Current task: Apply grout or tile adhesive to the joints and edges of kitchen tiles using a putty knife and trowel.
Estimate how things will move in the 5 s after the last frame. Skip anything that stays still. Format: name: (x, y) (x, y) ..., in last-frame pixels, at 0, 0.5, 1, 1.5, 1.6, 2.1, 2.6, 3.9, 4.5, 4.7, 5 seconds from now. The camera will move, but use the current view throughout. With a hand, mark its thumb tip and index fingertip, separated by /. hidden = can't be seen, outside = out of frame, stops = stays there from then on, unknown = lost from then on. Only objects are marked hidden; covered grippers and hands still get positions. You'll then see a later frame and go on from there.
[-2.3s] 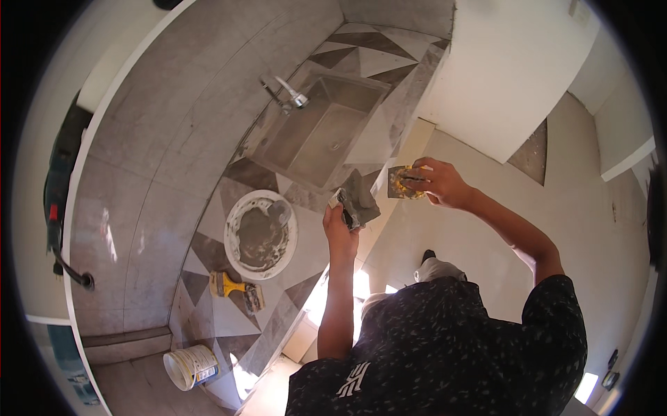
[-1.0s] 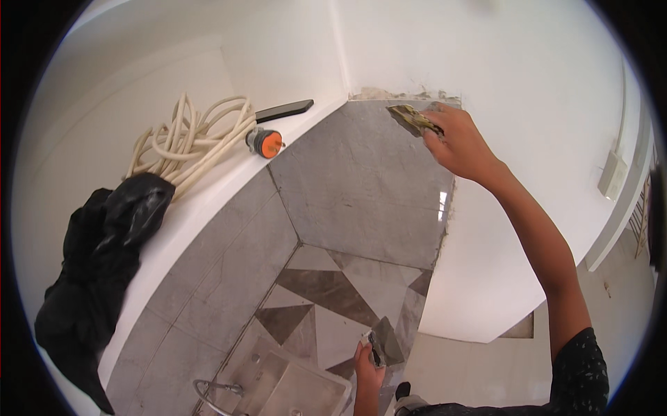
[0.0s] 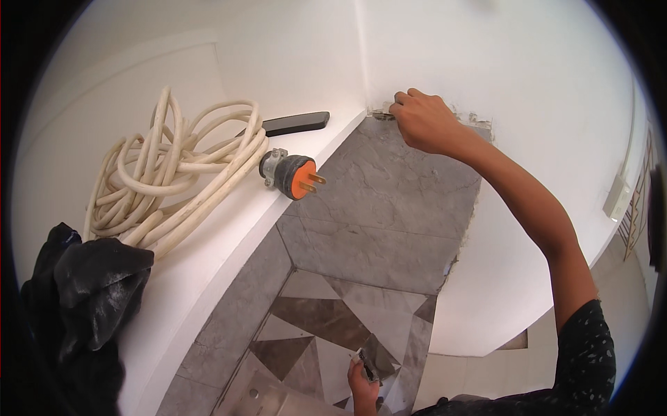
yellow-handled putty knife: (386, 113) (383, 112) (419, 245) (426, 285) (420, 252) (374, 120) (388, 110) hidden (398, 125) (397, 116) (390, 109)
wide steel scraper with pale grip: (374, 360) (374, 354) (383, 311) (385, 283) (363, 286) (354, 312) (356, 318) (362, 343) (369, 340) stops
left hand: (360, 362)/(362, 350) (359, 357)/(361, 344) (366, 314)/(365, 298) (366, 285)/(369, 273) (350, 289)/(351, 276) (338, 317)/(339, 304) (341, 326)/(342, 315) (350, 345)/(353, 333) stops
right hand: (409, 122)/(410, 122) (410, 122)/(406, 120) (440, 240)/(423, 239) (445, 266)/(426, 273) (446, 242)/(430, 244) (393, 128)/(394, 125) (408, 116)/(406, 116) (434, 108)/(443, 112) (420, 126)/(421, 124) (425, 121)/(420, 121) (403, 106)/(388, 102)

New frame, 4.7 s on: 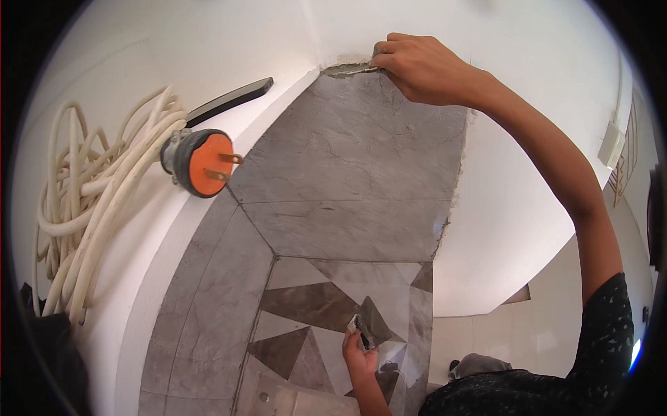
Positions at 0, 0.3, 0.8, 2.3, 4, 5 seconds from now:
yellow-handled putty knife: (364, 69) (353, 61) (341, 68) (429, 102) (372, 66) (430, 107)
wide steel scraper with pale grip: (368, 323) (367, 324) (370, 315) (359, 270) (371, 296) (385, 297)
left hand: (356, 332)/(357, 317) (355, 333)/(354, 319) (358, 325)/(357, 310) (343, 280)/(340, 265) (356, 304)/(358, 289) (368, 303)/(370, 289)
right hand: (398, 70)/(392, 71) (369, 56)/(350, 53) (373, 58)/(353, 57) (454, 105)/(450, 103) (398, 56)/(374, 57) (461, 112)/(458, 110)

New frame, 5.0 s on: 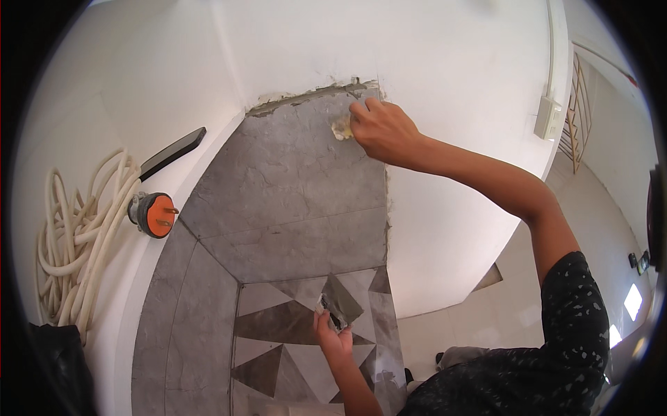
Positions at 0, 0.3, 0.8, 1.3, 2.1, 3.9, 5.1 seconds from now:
yellow-handled putty knife: (343, 127) (348, 91) (351, 86) (393, 230) (392, 124) outside hidden
wide steel scraper with pale grip: (339, 304) (341, 300) (343, 295) (341, 270) (321, 295) outside outside
left hand: (324, 311)/(324, 299) (326, 309)/(326, 297) (329, 303)/(329, 290) (326, 275)/(328, 267) (321, 306)/(314, 307) outside outside
right hand: (372, 125)/(369, 123) (373, 91)/(375, 90) (375, 94)/(376, 93) (407, 237)/(392, 231) (397, 145)/(393, 142) outside unknown

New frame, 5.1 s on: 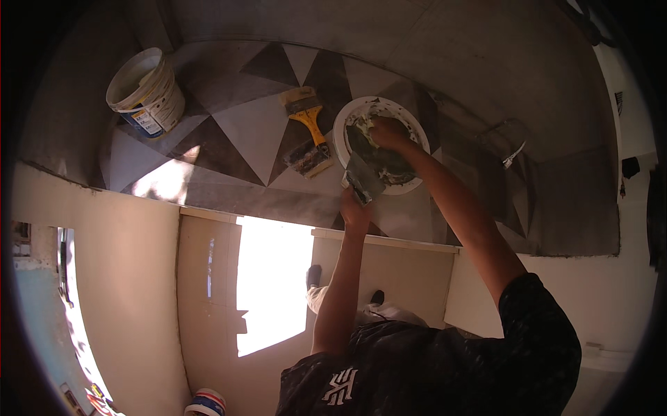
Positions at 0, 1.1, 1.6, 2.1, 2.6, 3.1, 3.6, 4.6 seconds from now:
yellow-handled putty knife: (369, 136) (539, 267) (561, 272) (566, 268) (573, 257) (570, 259) (563, 255) (554, 249)
wide steel scraper with pale grip: (363, 180) (521, 241) (545, 257) (559, 248) (545, 219) stops
left hand: (370, 196)/(358, 184) (520, 237)/(522, 233) (548, 251)/(547, 253) (562, 242)/(562, 243) (548, 213)/(547, 215) (542, 211)/(540, 213) stops
right hand: (372, 131)/(375, 130) (536, 274)/(542, 268) (555, 282)/(564, 276) (564, 276)/(568, 268) (568, 257)/(572, 258) (565, 260)/(570, 260) (559, 255)/(563, 257) (549, 251)/(554, 252)

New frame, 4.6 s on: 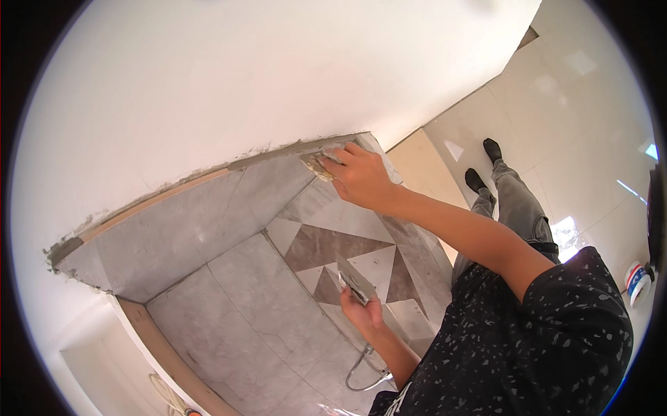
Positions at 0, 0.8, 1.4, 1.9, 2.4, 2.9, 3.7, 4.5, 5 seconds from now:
yellow-handled putty knife: (320, 164) (336, 155) (332, 157) (372, 131) (335, 136) (294, 220) (303, 203) (238, 168) (262, 154)
wide steel scraper with pale grip: (355, 281) (362, 272) (366, 267) (367, 273) (366, 261) (366, 221) (324, 239) (347, 253) (348, 249)
left hand: (344, 286)/(347, 280) (349, 275)/(353, 266) (356, 278)/(356, 265) (359, 283)/(359, 273) (359, 271)/(357, 260) (359, 231)/(362, 218) (334, 253)/(323, 244) (342, 269)/(345, 259) (345, 264)/(342, 254)
right hand: (340, 173)/(325, 158) (348, 168)/(338, 154) (339, 159)/(345, 156) (376, 131)/(383, 135) (343, 136)/(353, 137) (317, 228)/(296, 220) (314, 212)/(296, 201) (259, 175)/(234, 157) (277, 172)/(261, 152)

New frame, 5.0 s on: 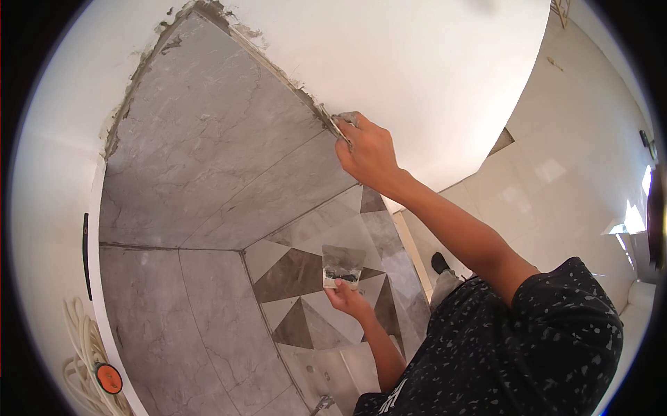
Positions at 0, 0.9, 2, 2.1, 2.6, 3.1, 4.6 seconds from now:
yellow-handled putty knife: (337, 126) (346, 179) (305, 68) (300, 53) (410, 265) (440, 303) (140, 71)
wide steel scraper with pale grip: (342, 267) (353, 243) (349, 252) (353, 248) (375, 337) hidden (435, 337)
left hand: (337, 280)/(332, 275) (340, 249)/(342, 239) (336, 262)/(337, 251) (339, 258)/(339, 244) (369, 346)/(367, 339) (474, 405)/(471, 410) (432, 350)/(420, 346)
right hand: (340, 144)/(336, 125) (360, 189)/(346, 174) (306, 71)/(314, 77) (310, 57)/(318, 67) (431, 258)/(411, 266) (450, 292)/(438, 308) (154, 29)/(138, 52)

